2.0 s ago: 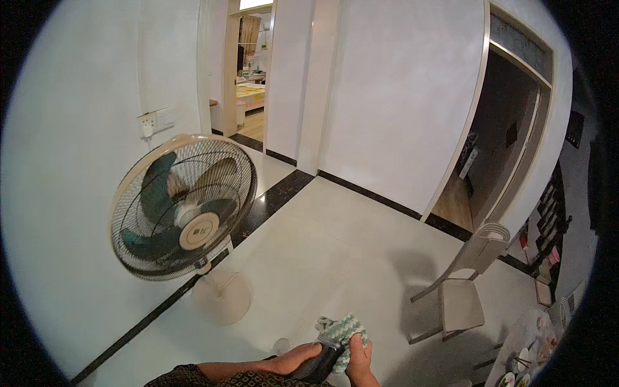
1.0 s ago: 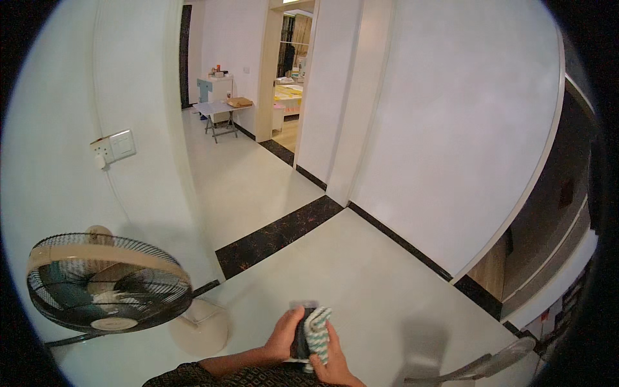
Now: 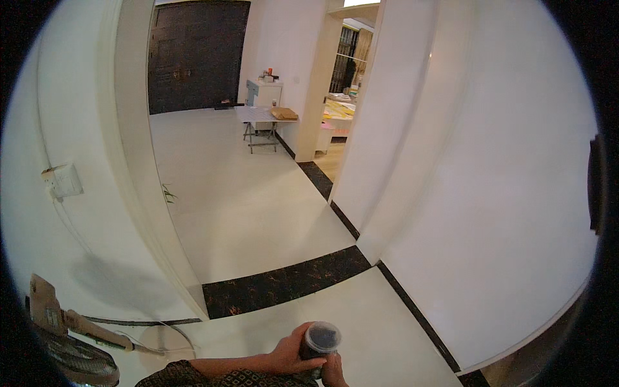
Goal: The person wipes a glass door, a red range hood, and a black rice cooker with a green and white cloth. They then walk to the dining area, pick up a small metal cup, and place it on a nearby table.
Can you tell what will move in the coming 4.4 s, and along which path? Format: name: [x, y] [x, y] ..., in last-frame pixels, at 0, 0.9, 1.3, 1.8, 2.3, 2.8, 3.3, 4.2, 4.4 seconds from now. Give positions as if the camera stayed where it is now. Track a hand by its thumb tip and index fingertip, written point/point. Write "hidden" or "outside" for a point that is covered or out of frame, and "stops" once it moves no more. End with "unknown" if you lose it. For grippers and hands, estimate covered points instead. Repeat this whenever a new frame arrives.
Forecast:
dark cup with clear lid: [320, 342] [314, 275] [297, 231] [282, 188] [258, 133] [249, 119] [240, 115] [235, 106] [243, 113]
green and white striped cloth: [317, 372] [311, 225] [291, 175] [295, 159] [270, 169] [253, 132] [243, 114] [240, 107] [247, 114]
left hand: [322, 359]/[314, 323] [309, 264]/[311, 268] unknown
right hand: [334, 347]/[315, 347] [311, 226]/[307, 225] [295, 168]/[289, 182] [302, 152]/[296, 160] [269, 158]/[266, 167] [251, 136]/[252, 136] [240, 114]/[242, 115] [236, 109]/[241, 107] [244, 116]/[248, 115]

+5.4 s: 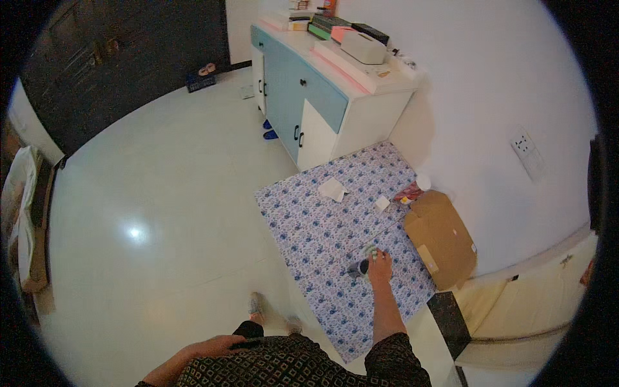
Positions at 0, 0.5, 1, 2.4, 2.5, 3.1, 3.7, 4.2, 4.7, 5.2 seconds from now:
left hand: [243, 351]/[247, 342] [228, 318]/[235, 314] [261, 315]/[266, 316] [238, 317]/[249, 319] [235, 320]/[246, 321] [205, 333]/[216, 329] [197, 337]/[208, 333] [207, 305]/[216, 304] [325, 305]/[326, 304] [328, 308]/[327, 302]
right hand: [369, 257]/[379, 248] [318, 356]/[316, 351] [310, 369]/[310, 366] [345, 358]/[344, 355] [347, 354]/[346, 351] [320, 318]/[326, 316] [278, 284]/[286, 282] [418, 300]/[421, 300] [338, 340]/[338, 338] [337, 347]/[343, 336]

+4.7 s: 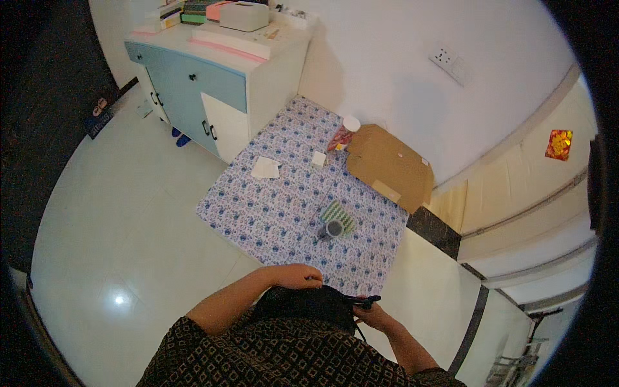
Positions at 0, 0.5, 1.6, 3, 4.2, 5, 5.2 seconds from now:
left hand: [321, 286]/[321, 284] [326, 288]/[321, 282] [309, 303]/[311, 287] [301, 318]/[311, 307] [299, 308]/[294, 304] [297, 307]/[291, 296] [295, 308]/[292, 291]
right hand: [350, 307]/[348, 304] [353, 312]/[352, 301] [342, 315]/[349, 306] [328, 327]/[336, 314] [330, 304]/[329, 293] [326, 300]/[324, 286] [326, 303]/[325, 289]

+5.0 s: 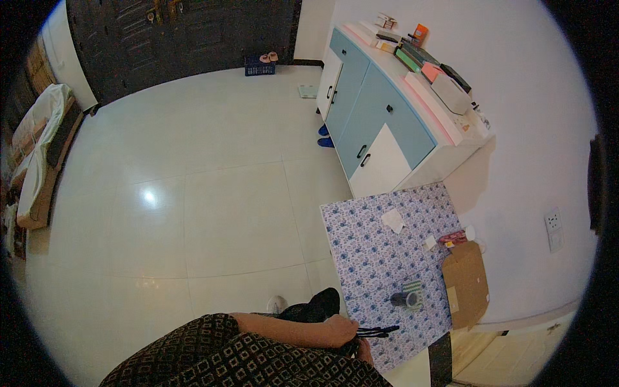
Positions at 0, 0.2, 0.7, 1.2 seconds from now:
right hand: [351, 347]/[358, 336] [350, 349]/[358, 339] [346, 354]/[356, 345] [342, 358]/[352, 351]

